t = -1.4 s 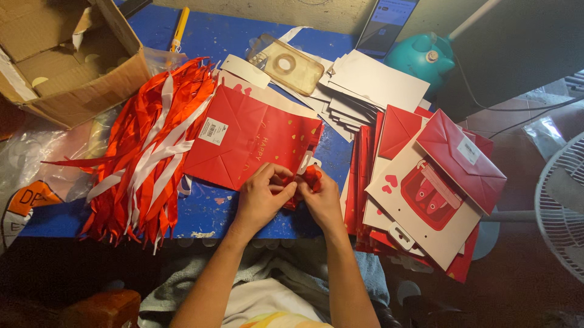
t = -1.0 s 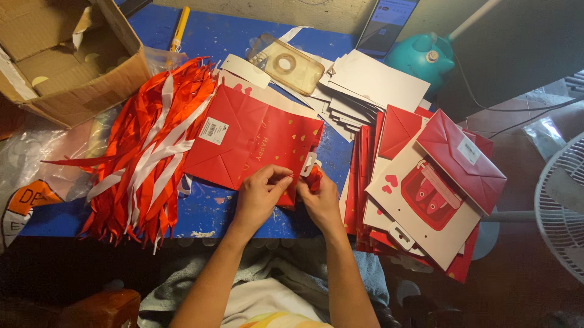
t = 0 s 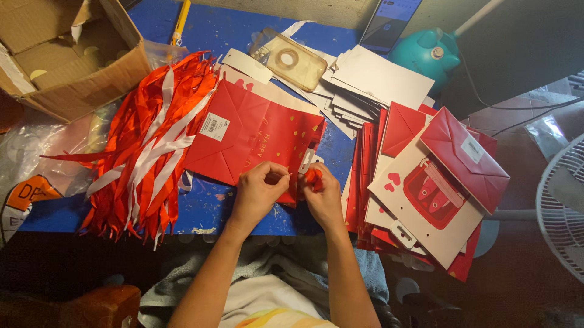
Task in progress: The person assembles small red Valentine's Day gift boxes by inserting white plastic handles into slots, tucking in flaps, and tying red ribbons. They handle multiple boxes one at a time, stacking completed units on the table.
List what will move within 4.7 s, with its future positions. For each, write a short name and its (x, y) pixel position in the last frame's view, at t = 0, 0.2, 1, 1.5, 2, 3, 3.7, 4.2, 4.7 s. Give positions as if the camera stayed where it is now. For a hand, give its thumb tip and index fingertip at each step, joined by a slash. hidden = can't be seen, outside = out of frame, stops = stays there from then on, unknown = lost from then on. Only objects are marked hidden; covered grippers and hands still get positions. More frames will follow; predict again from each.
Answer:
red satin ribbon: (313, 179) (312, 180) (311, 182) (157, 132) hidden hidden hidden hidden hidden
left hand: (287, 176)/(284, 173) (287, 176)/(285, 173) (291, 181)/(292, 173) (82, 183)/(84, 173) (199, 168)/(195, 156) (244, 156)/(234, 156) (241, 158)/(233, 161) (239, 163)/(236, 156) (238, 164)/(235, 154)
right hand: (301, 178)/(302, 175) (302, 180)/(300, 174) (297, 181)/(301, 173) (217, 95)/(215, 93) (259, 103)/(256, 100) (268, 130)/(268, 129) (256, 135)/(262, 134) (246, 143)/(251, 142) (248, 151)/(252, 146)

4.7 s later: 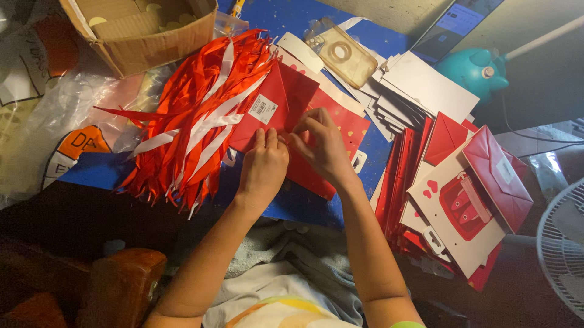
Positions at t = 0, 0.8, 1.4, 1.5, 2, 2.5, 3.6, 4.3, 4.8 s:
red Valentine's gift bag with gold hearts: (298, 129) (298, 129) (298, 129) (298, 129) (298, 129) (296, 127) (337, 145) (333, 156) (321, 125)
left hand: (277, 150)/(275, 141) (277, 150)/(275, 137) (277, 151)/(278, 136) (277, 151)/(278, 135) (278, 151)/(277, 136) (337, 182)/(331, 151) (352, 164)/(362, 152) (319, 130)/(334, 116) (299, 84)/(293, 59)
right hand: (293, 139)/(298, 135) (329, 17)/(334, 25) (317, 25)/(324, 24) (319, 25)/(325, 21) (382, 25)/(398, 16) (353, 168)/(350, 156) (328, 165)/(324, 160) (307, 160)/(310, 149) (366, 212)/(458, 129)

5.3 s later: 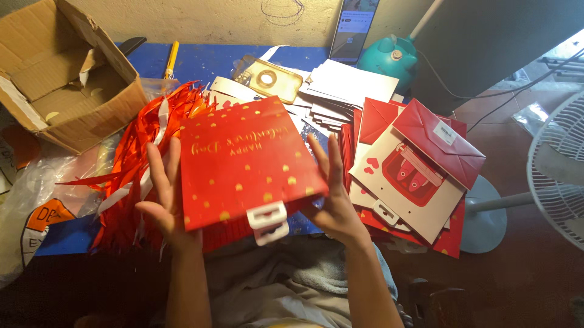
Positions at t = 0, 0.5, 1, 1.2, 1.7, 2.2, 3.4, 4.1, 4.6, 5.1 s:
red Valentine's gift bag with gold hearts: (248, 166) (256, 183) (264, 166) (266, 168) (267, 173) (265, 179) (335, 176) (415, 171) stops
cream gift bag with pink camera print: (228, 100) (228, 100) (228, 100) (228, 100) (228, 100) (228, 100) (228, 100) (228, 100) (254, 113) (238, 116)
left hand: (134, 206)/(150, 147) (214, 183)/(182, 144) (231, 155)/(208, 129) (235, 158)/(216, 138) (228, 153)/(226, 142) (234, 159)/(223, 146) (289, 153)/(287, 120) (407, 179)/(396, 140) (301, 167)/(282, 141) (273, 168)/(270, 158)
right hand: (294, 205)/(334, 135) (309, 187)/(332, 145) (304, 150)/(327, 117) (308, 154)/(322, 122) (305, 156)/(322, 127) (275, 170)/(279, 147) (375, 201)/(398, 167) (425, 197)/(457, 176) (357, 191)/(360, 166) (298, 189)/(306, 164)

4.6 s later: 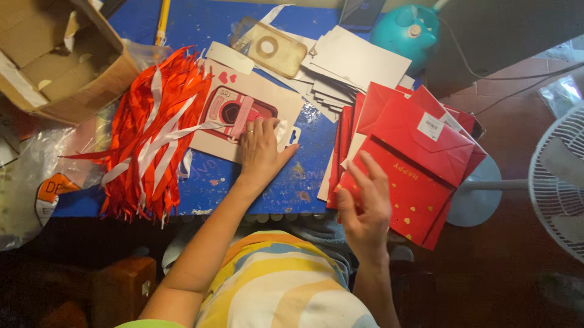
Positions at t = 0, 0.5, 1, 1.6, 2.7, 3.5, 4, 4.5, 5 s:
cream gift bag with pink camera print: (243, 116) (228, 120) (231, 132) (235, 132) (218, 142) (221, 165) (215, 157) (221, 154) (234, 148)
left hand: (296, 149)/(278, 123) (267, 151)/(266, 139) (286, 161)/(280, 148) (284, 157)/(281, 157) (272, 167)/(271, 170) (261, 172)/(261, 180) (280, 184)/(267, 184) (284, 193)/(271, 193) (273, 176)/(263, 178)
right hand: (341, 190)/(348, 165) (290, 173)/(300, 147) (306, 157)/(296, 147) (294, 160)/(300, 152) (292, 170)/(280, 156) (256, 175)/(261, 161) (236, 174)/(237, 170) (232, 170)/(234, 165) (235, 175)/(236, 169)

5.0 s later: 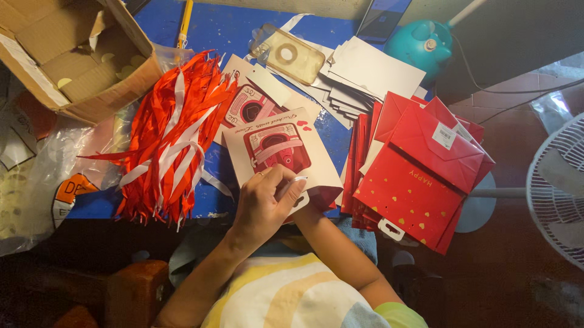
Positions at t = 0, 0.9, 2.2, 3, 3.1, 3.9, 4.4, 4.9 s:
cream gift bag with pink camera print: (278, 155) (265, 148) (271, 130) (277, 134) (275, 134) (272, 149) (274, 146) (274, 145)
left hand: (303, 182)/(292, 184) (277, 144)/(269, 144) (263, 139)/(267, 125) (326, 154)/(320, 148) (321, 152)/(315, 151) (304, 170)/(302, 158) (269, 163)/(248, 130) (274, 151)/(263, 127)
right hand: (253, 180)/(254, 174) (317, 185)/(341, 162) (316, 175)/(294, 169) (309, 210)/(297, 196) (309, 205)/(300, 191) (321, 155)/(321, 142) (287, 143)/(284, 137) (285, 139)/(283, 137)

